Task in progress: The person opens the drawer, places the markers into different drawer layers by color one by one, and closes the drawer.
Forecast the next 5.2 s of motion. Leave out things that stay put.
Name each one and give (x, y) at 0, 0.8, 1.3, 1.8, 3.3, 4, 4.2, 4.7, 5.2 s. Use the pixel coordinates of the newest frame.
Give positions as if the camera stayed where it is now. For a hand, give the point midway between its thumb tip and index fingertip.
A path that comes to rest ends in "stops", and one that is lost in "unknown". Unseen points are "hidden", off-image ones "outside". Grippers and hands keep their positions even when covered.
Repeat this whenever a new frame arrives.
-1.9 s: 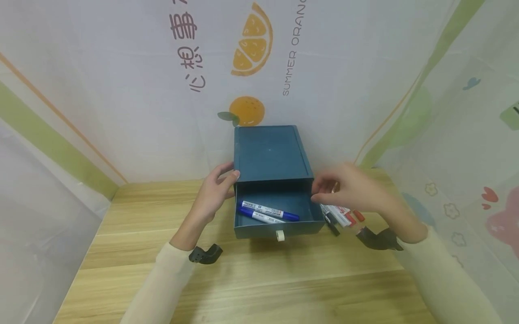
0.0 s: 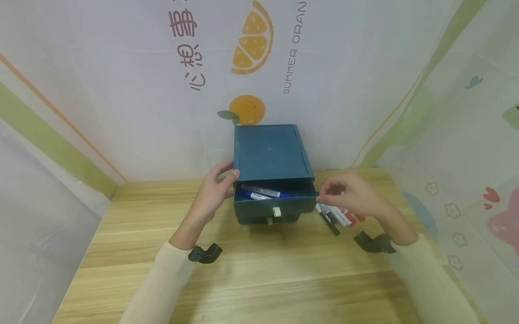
teal top drawer with white pull tab: (275, 202) (273, 192) stops
teal middle drawer with white pull tab: (271, 221) (271, 221) (271, 221) (271, 221) (270, 206) (272, 211) stops
right hand: (316, 201) (312, 186) (312, 183) (308, 190) (268, 215) (271, 223) (284, 220) (307, 200) (304, 200)

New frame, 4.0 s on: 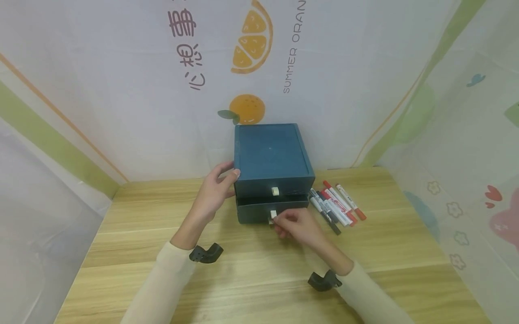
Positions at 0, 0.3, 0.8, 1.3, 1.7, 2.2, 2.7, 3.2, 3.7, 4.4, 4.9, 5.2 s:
teal middle drawer with white pull tab: (272, 211) (272, 210) (272, 210) (272, 211) (273, 212) (274, 215) (274, 219) (276, 222) stops
right hand: (271, 223) (284, 219) (308, 199) (305, 200) (306, 202) (309, 207) (309, 213) (312, 220) (314, 227) (320, 207) stops

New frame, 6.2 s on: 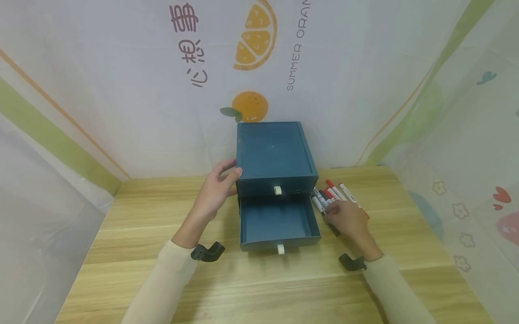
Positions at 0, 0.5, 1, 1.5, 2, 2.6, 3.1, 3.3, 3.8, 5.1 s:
white marker with black cap: (323, 212) (322, 211) (322, 210) (328, 213) (332, 209) (338, 196) (330, 195) (319, 199) (287, 204) (267, 218)
right hand: (322, 216) (321, 216) (320, 214) (324, 212) (330, 208) (334, 195) (326, 195) (316, 200) (288, 210) (268, 221)

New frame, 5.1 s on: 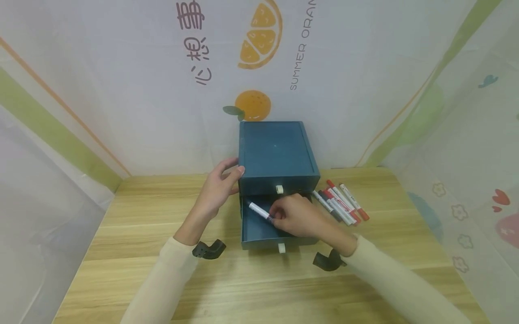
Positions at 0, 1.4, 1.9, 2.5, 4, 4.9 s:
left hand: (237, 163) (237, 163) (236, 165) (233, 172) (234, 178) (234, 178)
right hand: (269, 220) (288, 214) (329, 187) (326, 189) (322, 207) (324, 196)

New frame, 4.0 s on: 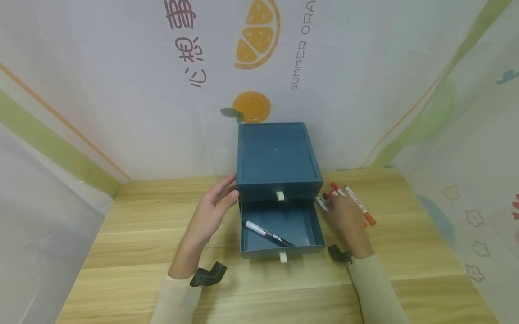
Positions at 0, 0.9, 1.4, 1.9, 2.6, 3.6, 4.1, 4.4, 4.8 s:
white marker with black cap: (324, 207) (333, 204) (337, 198) (341, 195) (322, 208) (296, 215) (290, 216) (287, 219) (286, 222)
right hand: (326, 211) (328, 200) (333, 195) (335, 193) (318, 207) (290, 215) (285, 217) (284, 220) (282, 223)

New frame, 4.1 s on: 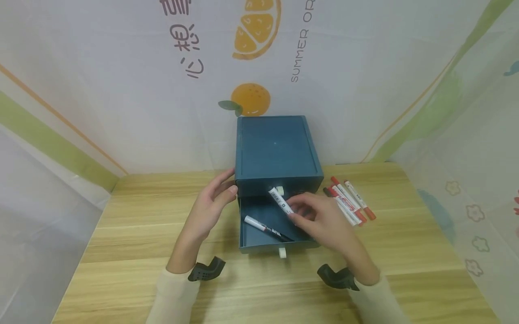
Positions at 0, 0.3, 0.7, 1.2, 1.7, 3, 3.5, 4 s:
white marker with black cap: (290, 212) (287, 215) (286, 218) (284, 218) (283, 219) (280, 227) stops
right hand: (285, 212) (283, 216) (282, 219) (280, 219) (280, 221) (297, 212) (328, 196) (338, 191)

